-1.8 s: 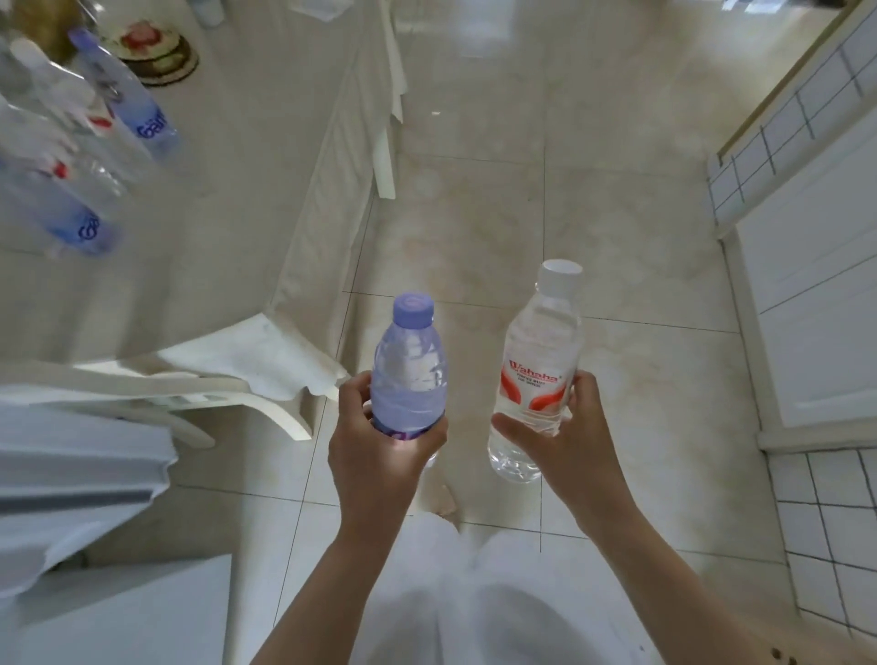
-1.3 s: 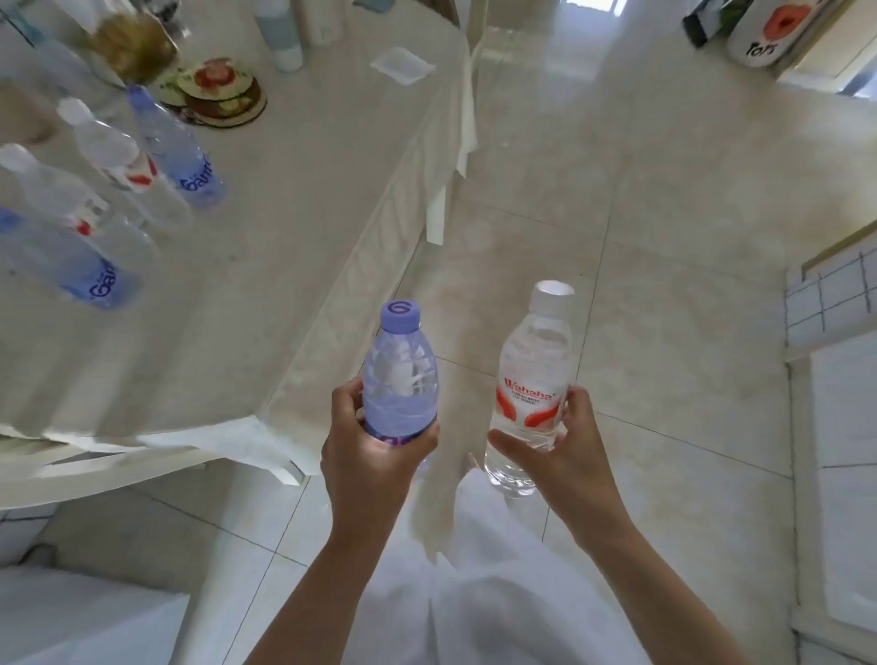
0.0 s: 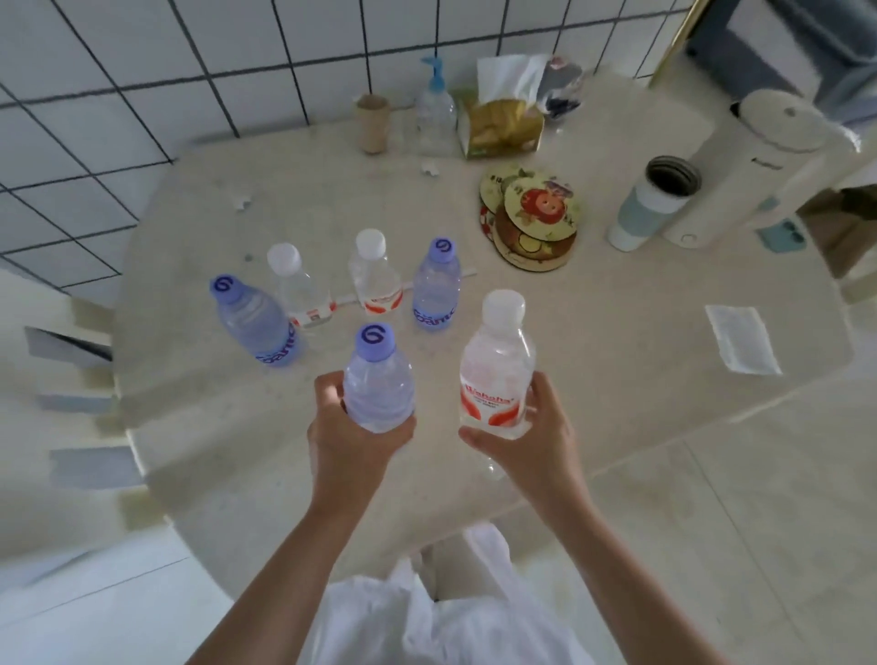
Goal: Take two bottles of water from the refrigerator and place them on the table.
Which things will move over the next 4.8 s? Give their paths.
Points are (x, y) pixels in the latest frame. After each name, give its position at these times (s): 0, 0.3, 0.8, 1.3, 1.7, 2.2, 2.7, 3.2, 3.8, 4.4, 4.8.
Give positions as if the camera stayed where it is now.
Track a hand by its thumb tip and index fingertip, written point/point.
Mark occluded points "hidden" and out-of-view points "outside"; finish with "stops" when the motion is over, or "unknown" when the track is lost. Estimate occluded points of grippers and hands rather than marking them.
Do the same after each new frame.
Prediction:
blue Ganten water bottle: (380, 387) (391, 345) (397, 352) (399, 356) (398, 355) (404, 360) (404, 360) (404, 360) hidden hidden hidden
clear Wahaha bottle with red label: (495, 380) (474, 330) (457, 328) (461, 331) (464, 332) (462, 325) (462, 325) (462, 325) hidden hidden hidden
left hand: (417, 415)/(365, 391) (424, 366)/(373, 355) (431, 362)/(380, 349) (430, 371)/(385, 352) (428, 376)/(383, 352) (397, 405)/(381, 390) (427, 630)/(417, 604) outside outside outside outside
right hand: (460, 436)/(500, 393) (458, 383)/(477, 336) (448, 368)/(456, 322) (451, 371)/(462, 323) (448, 372)/(463, 327) (474, 391)/(486, 368) (475, 569)/(472, 545) outside outside outside outside

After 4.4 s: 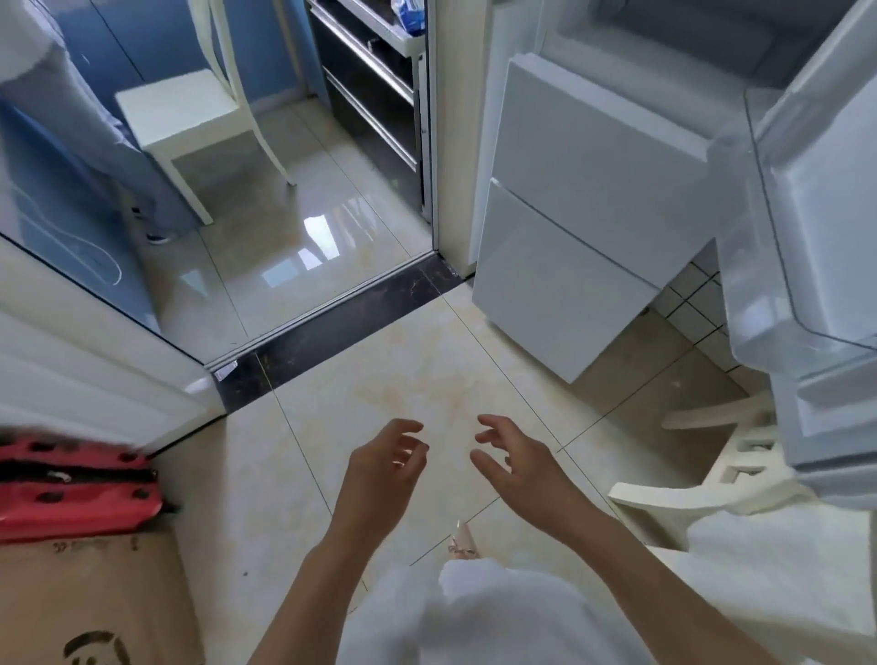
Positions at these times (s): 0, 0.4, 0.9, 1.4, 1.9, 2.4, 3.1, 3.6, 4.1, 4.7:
blue Ganten water bottle: hidden hidden hidden outside outside outside outside outside (683, 10) (546, 161)
clear Wahaha bottle with red label: hidden hidden hidden outside outside outside outside outside (713, 28) (520, 201)
left hand: (420, 448)/(424, 430) (410, 294)/(416, 281) (468, 140)/(480, 126) outside outside outside outside outside (656, 26)/outside (513, 116)/(565, 173)
right hand: (471, 449)/(477, 415) (456, 287)/(466, 272) (508, 143)/(526, 139) outside outside outside outside outside (664, 18)/(722, 23) (501, 180)/(524, 219)

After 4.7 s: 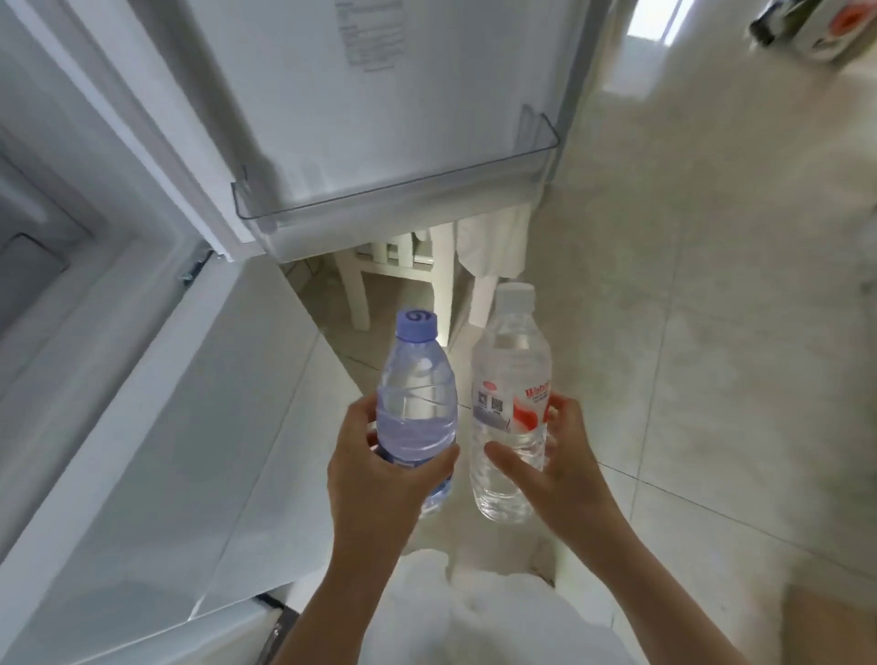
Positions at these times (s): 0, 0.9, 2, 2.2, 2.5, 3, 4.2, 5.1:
blue Ganten water bottle: (417, 409) (718, 324) (641, 82) (611, 64) (546, 47) (469, 54) (462, 72) (472, 71)
clear Wahaha bottle with red label: (510, 404) (861, 328) (702, 58) (658, 37) (580, 24) (489, 31) (473, 64) (471, 62)
left hand: (455, 446)/(396, 390) (747, 343)/(691, 309) (663, 96)/(628, 85) (633, 73)/(598, 71) (567, 54)/(542, 60) (488, 65)/(467, 62) (476, 77)/(449, 83) (599, 125)/(593, 117)
right hand: (480, 450)/(523, 392) (823, 354)/(854, 329) (695, 83)/(704, 60) (656, 63)/(663, 32) (585, 48)/(586, 19) (495, 51)/(495, 27) (484, 82)/(480, 67) (591, 95)/(575, 95)

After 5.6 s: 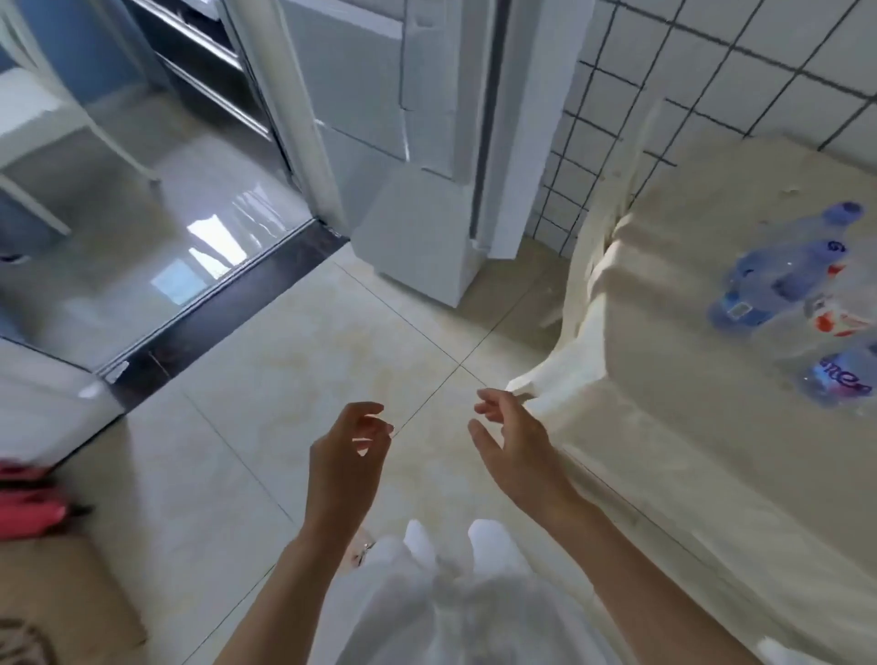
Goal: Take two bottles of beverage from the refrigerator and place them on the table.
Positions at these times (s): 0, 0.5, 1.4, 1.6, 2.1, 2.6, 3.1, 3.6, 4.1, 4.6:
left hand: (381, 432)/(383, 414) (156, 404)/(160, 393) (203, 112)/(200, 91) (222, 60)/(224, 47) outside outside outside outside outside outside
right hand: (470, 421)/(474, 393) (222, 369)/(232, 346) (243, 73)/(258, 64) (262, 20)/(279, 10) outside outside outside outside outside outside

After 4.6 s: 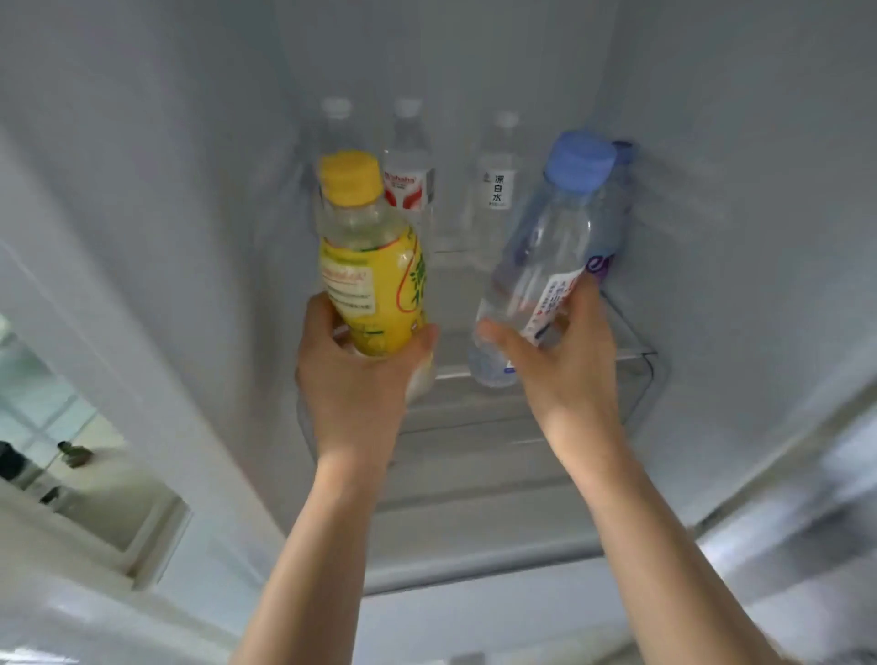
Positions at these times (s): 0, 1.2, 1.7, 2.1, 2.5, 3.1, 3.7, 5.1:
yellow drink bottle: (373, 278) outside hidden hidden outside outside outside outside
clear bottle with blue cap: (540, 263) hidden hidden hidden hidden hidden outside outside

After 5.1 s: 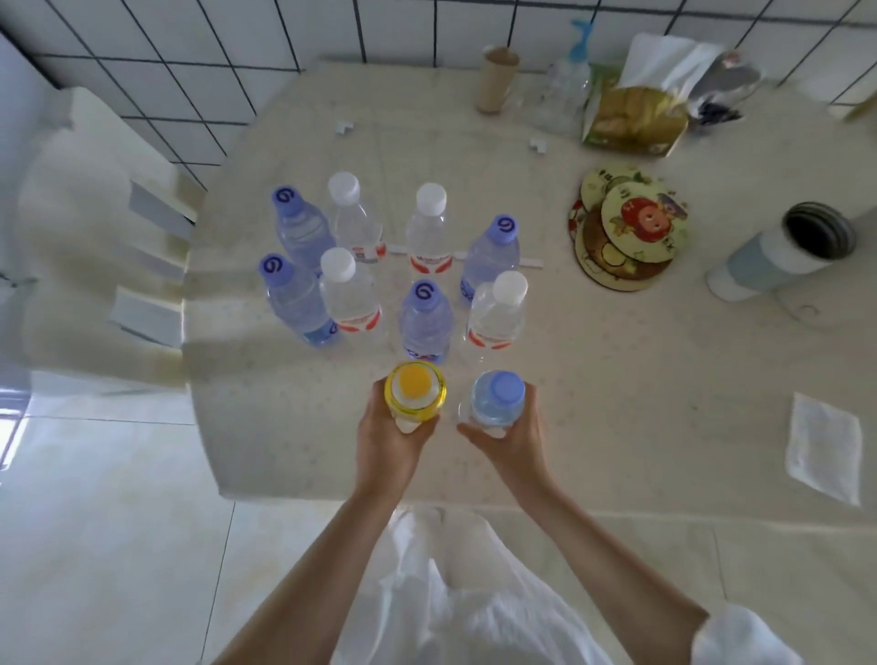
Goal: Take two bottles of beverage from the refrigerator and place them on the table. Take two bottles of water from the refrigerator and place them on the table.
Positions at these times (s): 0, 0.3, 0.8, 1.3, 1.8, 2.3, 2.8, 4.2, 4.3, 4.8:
left hand: (442, 416)/(406, 388) (409, 451)/(390, 412) (247, 638)/(242, 609) outside outside outside outside outside outside outside
right hand: (457, 428)/(499, 387) (470, 438)/(513, 406) (334, 573)/(347, 527) outside outside outside outside outside outside outside

